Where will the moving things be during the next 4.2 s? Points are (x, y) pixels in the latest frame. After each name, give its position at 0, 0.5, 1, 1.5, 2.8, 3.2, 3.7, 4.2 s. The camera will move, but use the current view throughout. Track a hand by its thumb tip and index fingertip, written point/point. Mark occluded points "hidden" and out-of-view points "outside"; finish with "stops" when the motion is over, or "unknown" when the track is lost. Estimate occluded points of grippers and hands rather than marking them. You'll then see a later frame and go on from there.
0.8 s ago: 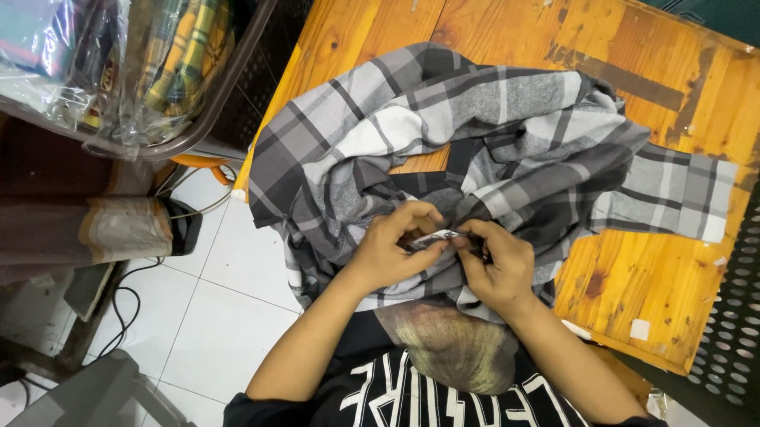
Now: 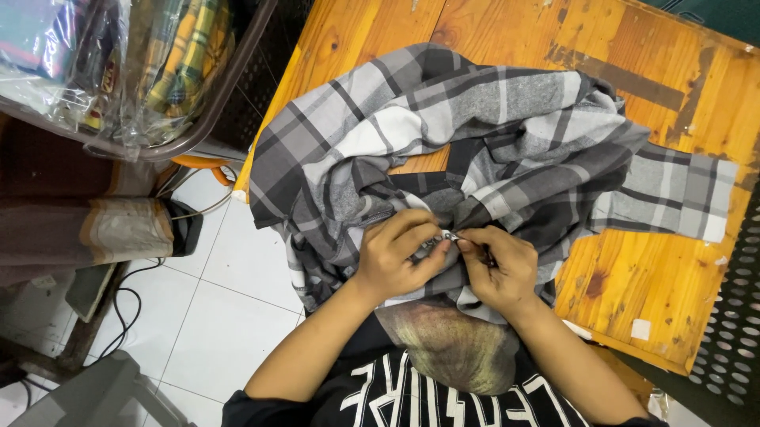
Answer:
small black thread snips: (484, 253) (487, 252) (491, 254) (495, 254) (459, 234) (457, 233) (455, 231) (450, 232)
right hand: (461, 236)/(459, 234) (461, 234)/(457, 233) (465, 236)/(461, 235) (472, 232)/(467, 233) (454, 234)/(457, 219) (454, 233)/(458, 220) (451, 230)/(456, 217) (452, 231)/(448, 221)

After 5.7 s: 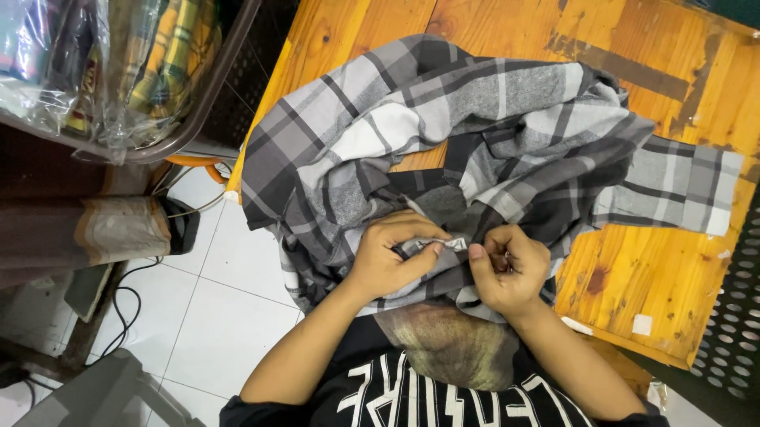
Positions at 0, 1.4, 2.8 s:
small black thread snips: (505, 259) (486, 253) (496, 246)
right hand: (473, 240)/(484, 253) (454, 246)/(456, 232) (470, 229)/(465, 224)

